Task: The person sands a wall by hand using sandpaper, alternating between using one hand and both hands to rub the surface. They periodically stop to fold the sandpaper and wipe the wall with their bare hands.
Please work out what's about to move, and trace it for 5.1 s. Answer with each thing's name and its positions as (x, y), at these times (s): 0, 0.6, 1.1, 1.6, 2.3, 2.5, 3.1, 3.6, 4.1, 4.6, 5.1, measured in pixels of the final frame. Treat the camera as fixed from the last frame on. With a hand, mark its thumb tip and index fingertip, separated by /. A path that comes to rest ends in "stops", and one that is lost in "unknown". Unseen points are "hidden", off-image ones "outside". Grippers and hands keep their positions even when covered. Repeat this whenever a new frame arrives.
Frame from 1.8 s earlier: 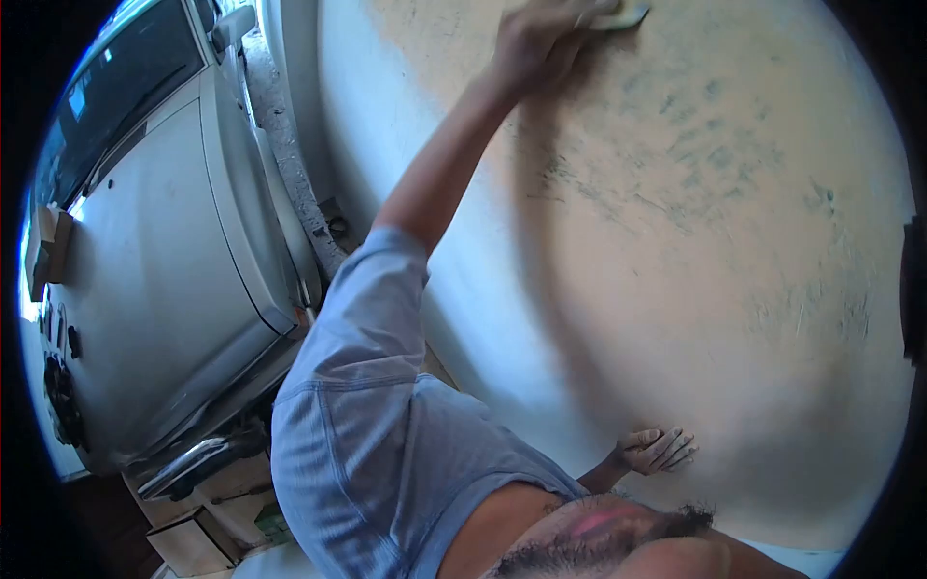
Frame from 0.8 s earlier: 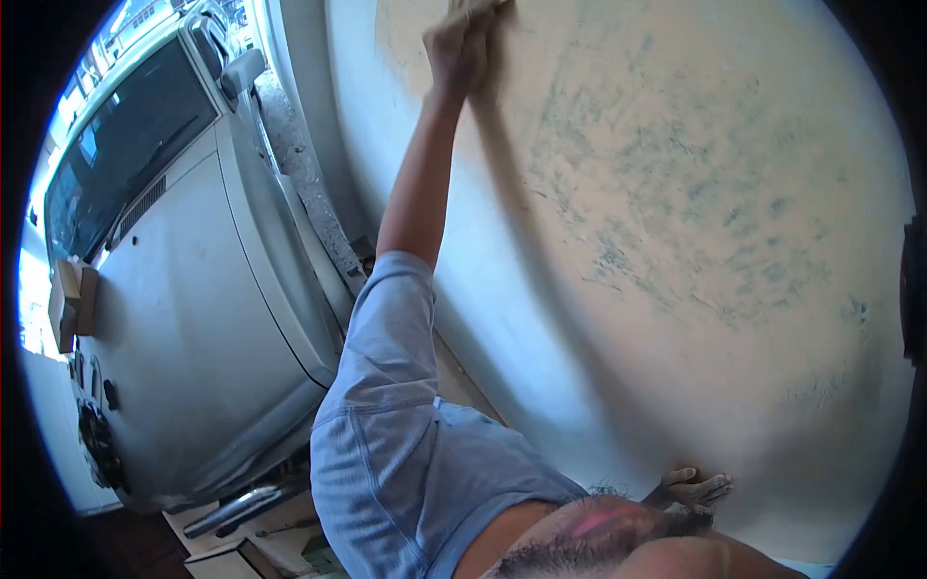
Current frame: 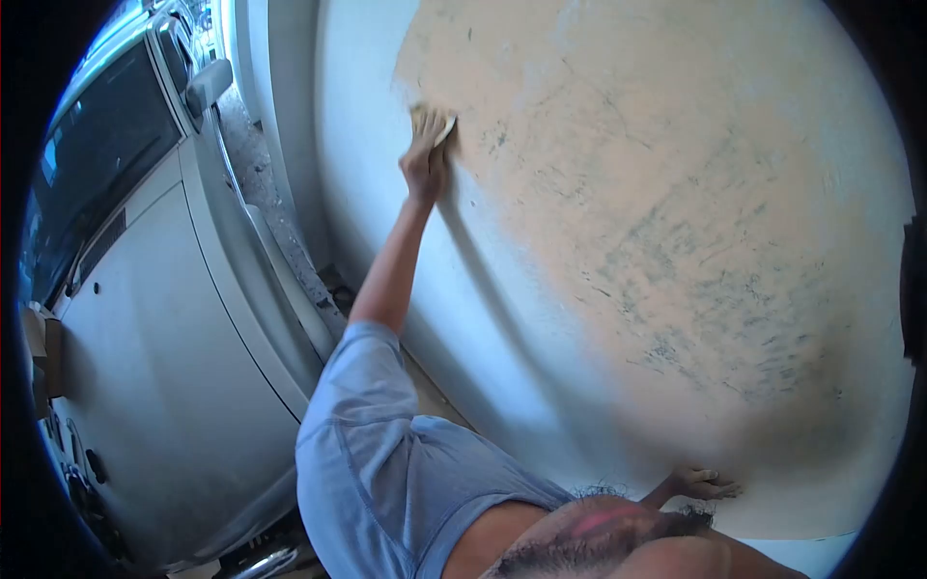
folded sandpaper sheet: (433, 124) (418, 108) (474, 161) (538, 206) (737, 167) (668, 263) (655, 378) (731, 389) (836, 429) (833, 404) (806, 350)
left hand: (442, 122)/(449, 107) (426, 105)/(429, 87) (480, 157)/(493, 142) (545, 203)/(556, 183) (703, 195)/(724, 182) (672, 278)/(681, 259) (664, 371)/(671, 359) (722, 401)/(736, 392) (812, 445)/(833, 444) (801, 420)/(827, 418) (777, 363)/(800, 355)
right hand: (715, 473)/(738, 485) (717, 474)/(739, 487) (714, 477)/(738, 487) (717, 476)/(740, 485) (708, 481)/(731, 481) (703, 481)/(725, 481) (692, 487)/(705, 475) (687, 486)/(695, 475) (686, 491)/(694, 478) stops

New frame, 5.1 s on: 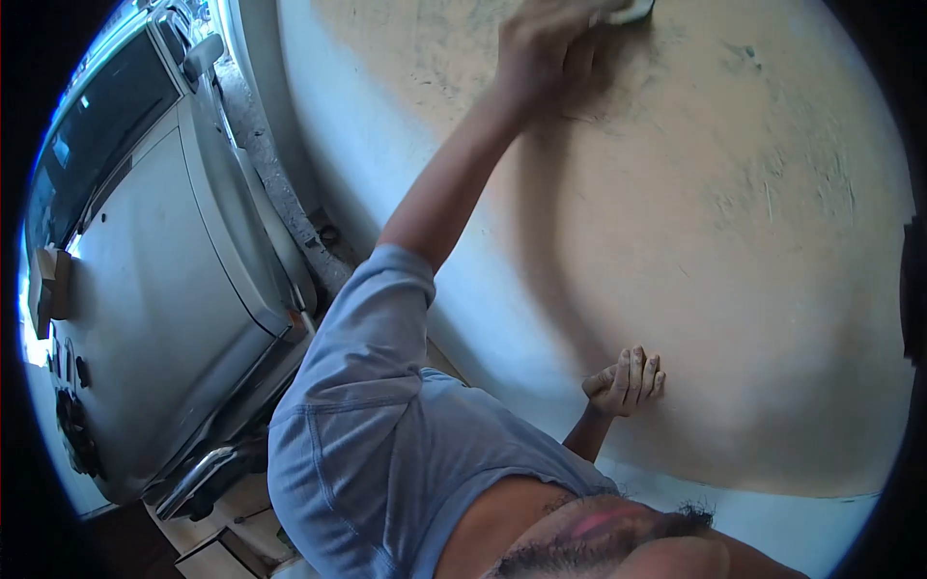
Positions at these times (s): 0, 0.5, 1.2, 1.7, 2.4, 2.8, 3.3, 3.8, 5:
folded sandpaper sheet: (620, 12) outside (393, 58) (369, 2) outside outside (365, 65) (329, 247) (303, 250)
left hand: (590, 46)/(614, 20) (461, 26)/(471, 8) (392, 64)/(403, 44) (371, 11)/outside outside outside (363, 75)/(369, 55) (331, 249)/(332, 248) (303, 250)/(301, 256)
right hand: (618, 371)/(629, 351) (613, 364)/(638, 354) (689, 299)/(743, 306) (649, 279)/(707, 296) (648, 281)/(700, 290) (723, 261)/(783, 284) (788, 260)/(829, 282) (378, 42)/(386, 17) (302, 9)/(309, 1)

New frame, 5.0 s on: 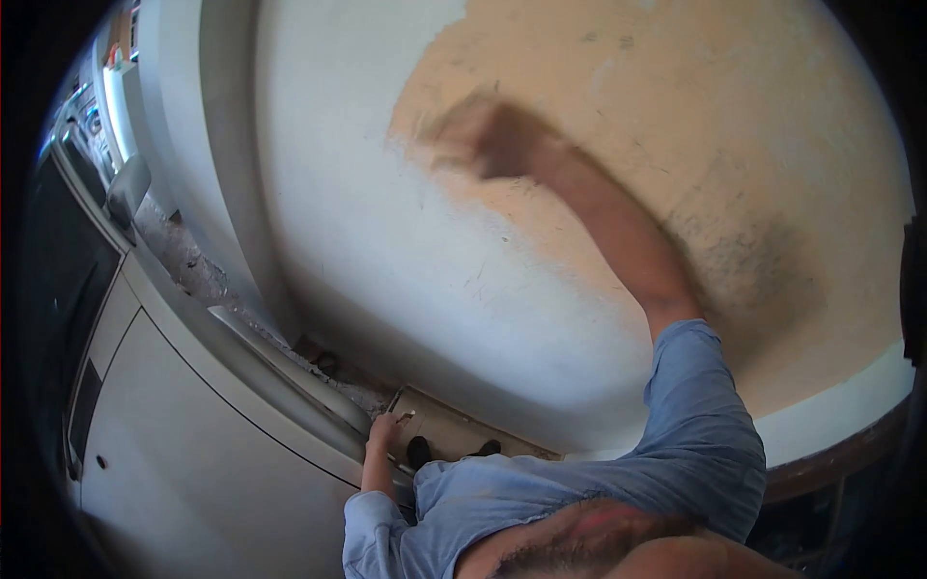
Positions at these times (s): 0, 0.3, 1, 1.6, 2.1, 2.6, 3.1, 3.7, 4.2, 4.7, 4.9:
folded sandpaper sheet: (404, 417) (405, 416) (408, 432) (408, 428) (593, 389) (682, 366) (698, 386) (720, 413) (717, 411) (707, 415) (710, 405)
left hand: (409, 419)/(400, 423) (409, 420)/(399, 425) (415, 429)/(404, 430) (411, 422)/(403, 423) (592, 384)/(593, 382) (680, 332)/(679, 337) (740, 320)/(737, 267) (720, 369)/(731, 359) (730, 371)/(738, 363) (688, 357)/(692, 330) (678, 379)/(696, 373)
right hand: (451, 154)/(444, 137) (414, 119)/(399, 79) (639, 274)/(655, 249) (755, 333)/(778, 330) (675, 379)/(689, 351) (690, 372)/(687, 373) (708, 387)/(708, 371) (733, 406)/(734, 396) (726, 414)/(731, 408) (711, 418)/(715, 409) (714, 409)/(717, 399)

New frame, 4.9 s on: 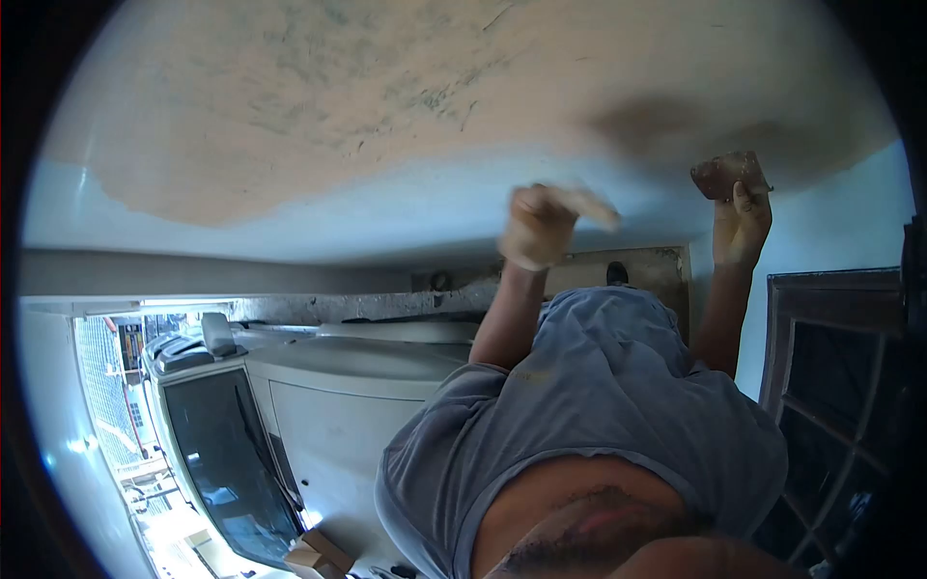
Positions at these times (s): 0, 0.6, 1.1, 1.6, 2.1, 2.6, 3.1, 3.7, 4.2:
folded sandpaper sheet: (727, 177) (752, 114) (599, 78) (594, 91) outside (729, 35) (673, 14) (564, 47) (592, 78)
left hand: (512, 216)/(558, 180) (362, 225)/(350, 173) (416, 186)/(373, 159) (337, 164)/(281, 170) (343, 167)/(286, 153) (393, 93)/(357, 33) (227, 137)/(184, 126) (234, 150)/(203, 136) (242, 156)/(211, 138)
right hand: (738, 185)/(741, 160) (737, 131)/(738, 110) (618, 86)/(609, 74) (615, 94)/(621, 57) unknown

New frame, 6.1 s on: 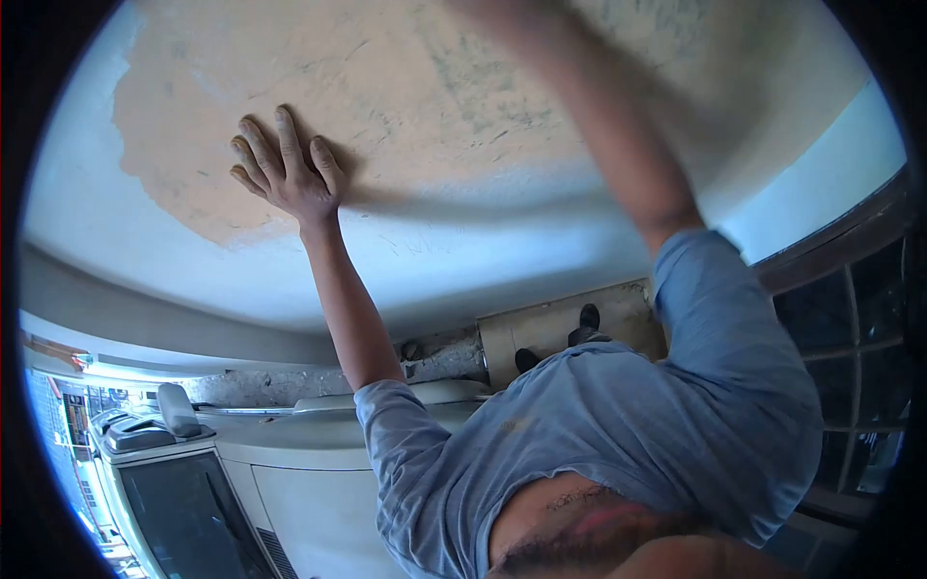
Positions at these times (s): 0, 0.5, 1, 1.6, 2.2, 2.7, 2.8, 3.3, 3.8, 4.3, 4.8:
folded sandpaper sheet: hidden hidden hidden (223, 130) (418, 190) (507, 166) (521, 100) (642, 99) (706, 101) (697, 122) (661, 125)
left hand: (320, 138)/(288, 107) (288, 177)/(261, 153) (243, 212)/(211, 203) (248, 224)/(214, 218) (300, 187)/(251, 179) (356, 144)/(315, 116) (359, 130)/(325, 93) (360, 107)/(310, 70) stops
right hand: outside outside outside (242, 153)/(215, 145) (423, 189)/(395, 186) (508, 174)/(485, 171) (534, 104)/(494, 95) (637, 92)/(623, 79) (696, 118)/(686, 95) (688, 121)/(686, 99) (650, 134)/(643, 115)

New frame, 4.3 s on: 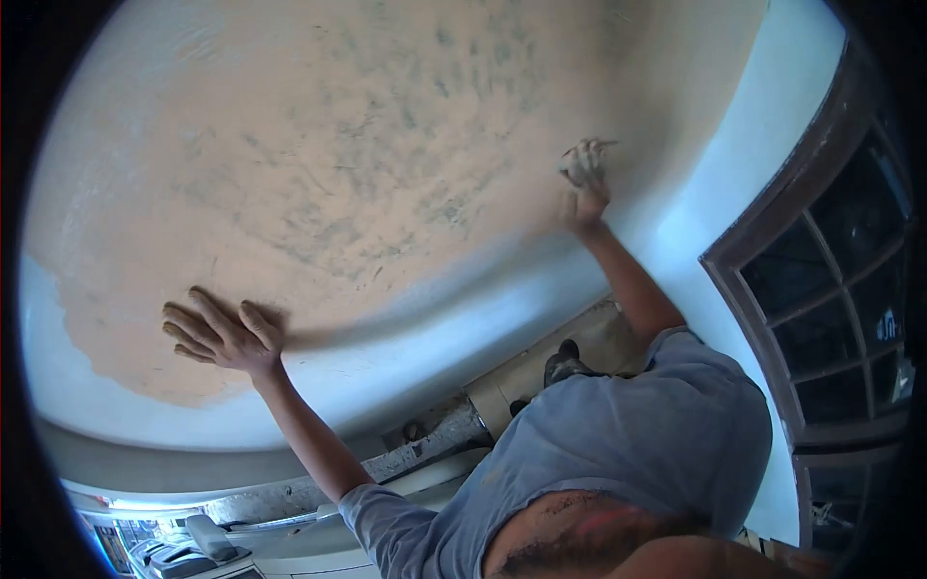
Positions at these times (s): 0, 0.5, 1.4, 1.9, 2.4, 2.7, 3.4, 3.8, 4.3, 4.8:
folded sandpaper sheet: (584, 159) (544, 182) hidden hidden hidden (340, 288) (298, 274) (271, 264) (280, 295) (263, 341)
right hand: (573, 163)/(564, 139) (535, 197)/(520, 180) (473, 62)/(467, 45) (322, 125)/(293, 100) (145, 218)/(122, 188) (341, 301)/(318, 300) (239, 213)/(191, 204) (281, 267)/(254, 274) (287, 302)/(265, 307) (267, 352)/(251, 349)

